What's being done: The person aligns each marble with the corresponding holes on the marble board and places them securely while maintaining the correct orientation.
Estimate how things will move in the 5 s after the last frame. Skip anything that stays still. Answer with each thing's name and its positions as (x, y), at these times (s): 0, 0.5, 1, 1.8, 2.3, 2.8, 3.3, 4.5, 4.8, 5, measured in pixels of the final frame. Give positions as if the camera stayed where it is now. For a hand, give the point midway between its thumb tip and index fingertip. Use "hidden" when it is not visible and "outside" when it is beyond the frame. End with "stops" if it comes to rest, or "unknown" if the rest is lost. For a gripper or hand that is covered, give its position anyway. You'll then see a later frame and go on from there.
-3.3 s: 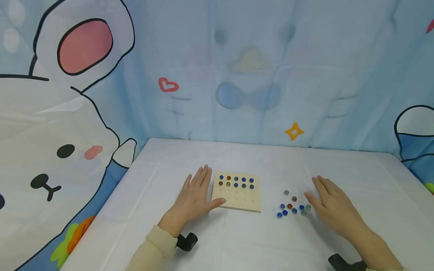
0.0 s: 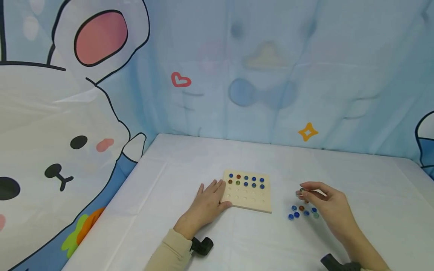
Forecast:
green glass marble: (301, 190) (289, 188) (272, 188) (250, 189) (234, 189) (229, 188) stops
right hand: (310, 186) (297, 182) (283, 183) (260, 185) (244, 186) stops

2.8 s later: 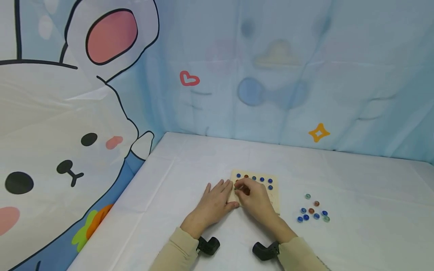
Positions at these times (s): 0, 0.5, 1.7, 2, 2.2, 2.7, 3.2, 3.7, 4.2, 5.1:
right hand: (247, 187) (247, 187) (247, 185) (248, 185) (249, 184) (262, 182) (282, 183) (305, 187) (323, 191) (323, 197)

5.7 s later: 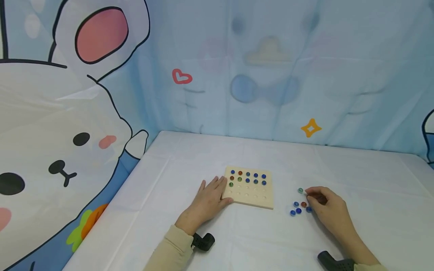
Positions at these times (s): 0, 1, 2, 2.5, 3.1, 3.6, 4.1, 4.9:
red glass marble: (307, 196) (295, 186) (258, 182) (246, 185) (240, 185) stops
right hand: (316, 191) (303, 181) (268, 180) (256, 183) (250, 183) (250, 183) (250, 183) (255, 181)

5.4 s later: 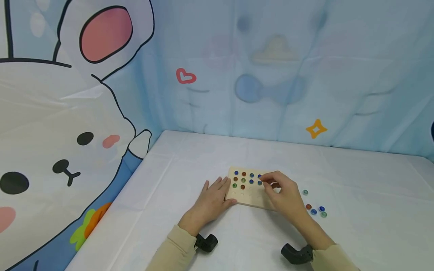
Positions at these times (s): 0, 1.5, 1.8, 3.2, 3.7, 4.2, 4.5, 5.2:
dark blue glass marble: (322, 209) hidden hidden (323, 208) (318, 206) (314, 203) (314, 203) (313, 199)
light green glass marble: (323, 215) hidden hidden hidden (320, 212) (316, 210) stops
right hand: (273, 180) (325, 190) (325, 193) (328, 201) (327, 203) (324, 201) (322, 200) (321, 195)

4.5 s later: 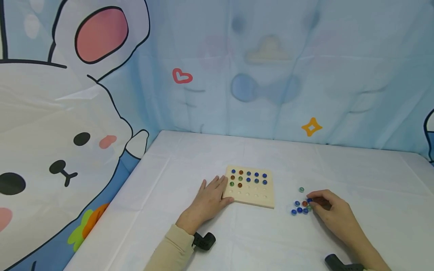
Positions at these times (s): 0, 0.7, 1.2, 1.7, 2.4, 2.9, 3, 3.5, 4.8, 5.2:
dark blue glass marble: (310, 200) (309, 196) (293, 187) (273, 185) (255, 186) (249, 186) stops
right hand: (318, 197) (317, 192) (302, 184) (284, 182) (265, 183) (259, 183) (259, 184) (258, 185) (264, 184) (278, 182)

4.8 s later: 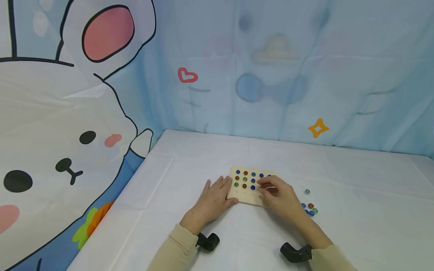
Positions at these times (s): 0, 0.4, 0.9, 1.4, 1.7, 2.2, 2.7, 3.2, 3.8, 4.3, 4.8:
pale teal glass marble: (307, 191) (307, 191) (307, 191) (307, 191) (307, 191) (307, 191) (308, 191) (307, 191) (306, 189) (300, 186) (285, 185)
right hand: (270, 185) (284, 183) (301, 184) (314, 187) (318, 187) (321, 189) (318, 189) (317, 187) (316, 186) (309, 182) (295, 181)

